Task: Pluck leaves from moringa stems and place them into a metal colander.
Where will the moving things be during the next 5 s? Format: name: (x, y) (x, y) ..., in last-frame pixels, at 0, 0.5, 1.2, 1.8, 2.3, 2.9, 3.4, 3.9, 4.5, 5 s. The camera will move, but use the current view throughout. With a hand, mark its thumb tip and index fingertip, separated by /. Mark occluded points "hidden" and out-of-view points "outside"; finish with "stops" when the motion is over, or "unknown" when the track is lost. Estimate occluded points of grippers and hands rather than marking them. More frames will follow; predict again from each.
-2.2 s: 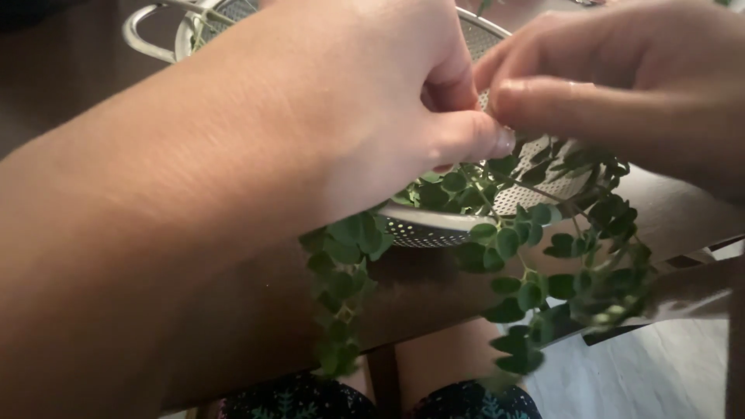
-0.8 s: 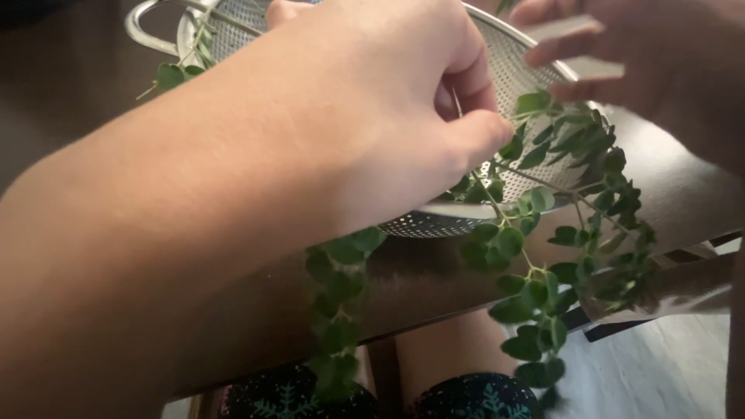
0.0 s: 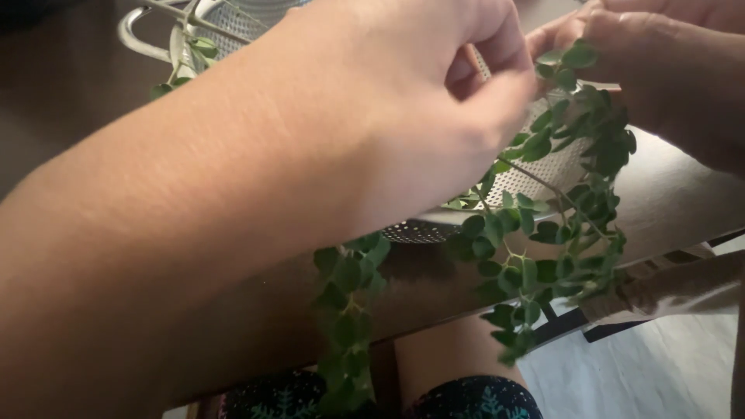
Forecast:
leafy moringa stem: (489, 186) (474, 182) (469, 177) (474, 174) (458, 184) (449, 192) (446, 174) (451, 172) (451, 189) (451, 190)
left hand: (518, 97)/(486, 113) (509, 90)/(484, 77) (505, 88)/(467, 83) (506, 93)/(460, 85) (498, 80)/(472, 75) (532, 63)/(494, 74) (534, 6)/(482, 53) (489, 47)/outside (533, 70)/(513, 45) (529, 80)/(502, 59)
right hand: (576, 44)/(529, 68) (603, 25)/(543, 17) (552, 34)/(517, 40) (540, 59)/(520, 85) (551, 57)/(520, 65) (587, 23)/(539, 52) (547, 77)/(516, 72) (596, 31)/(541, 53) (595, 18)/(536, 40) (537, 82)/(515, 78)

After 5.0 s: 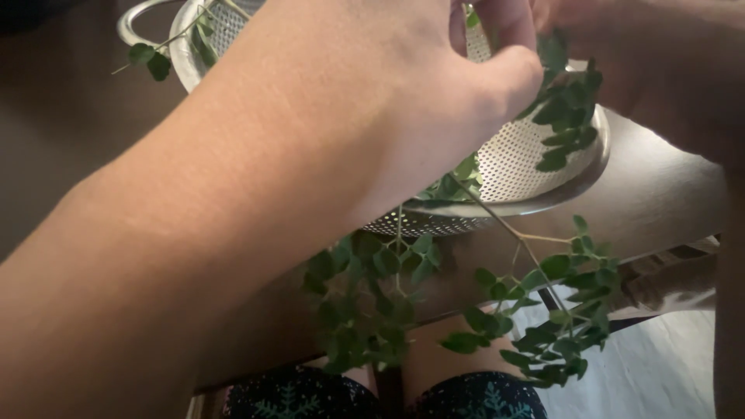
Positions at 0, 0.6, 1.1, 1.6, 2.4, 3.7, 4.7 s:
leafy moringa stem: (454, 186) (451, 192) (439, 181) (424, 171) (407, 165) (347, 152) (353, 156)
left hand: (532, 72)/(505, 51) (525, 74)/(489, 72) (419, 34)/outside (423, 34)/(450, 13) (264, 99)/(272, 92) (262, 173)/(268, 168) (279, 159)/(283, 154)
right hand: (540, 76)/(518, 72) (570, 15)/(522, 27) (556, 36)/(514, 24) outside/(567, 27) outside/(551, 3) (580, 32)/(543, 27) (517, 20)/(488, 10)

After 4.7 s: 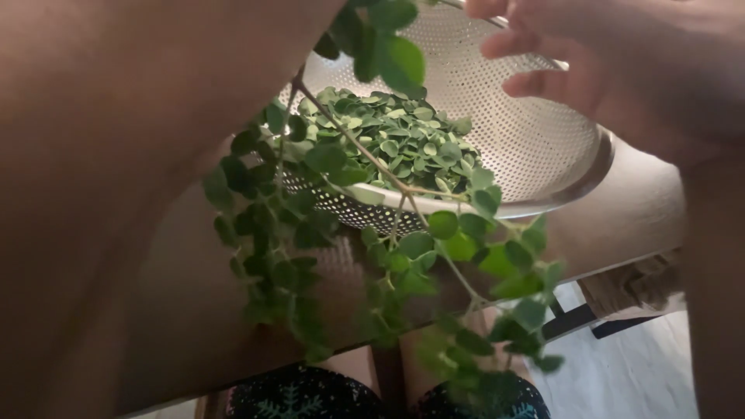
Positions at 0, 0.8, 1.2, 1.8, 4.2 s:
leafy moringa stem: (355, 157) (357, 147) (363, 150) (363, 157) (375, 160)
left hand: (280, 160)/(284, 156) (261, 188)/(263, 182) (241, 187)/(242, 181) (260, 150)/(261, 146) (366, 6)/outside
right hand: (527, 16)/(495, 6) (515, 21)/(483, 6) (529, 13)/(487, 3) (502, 61)/(498, 63) (545, 41)/(528, 9)

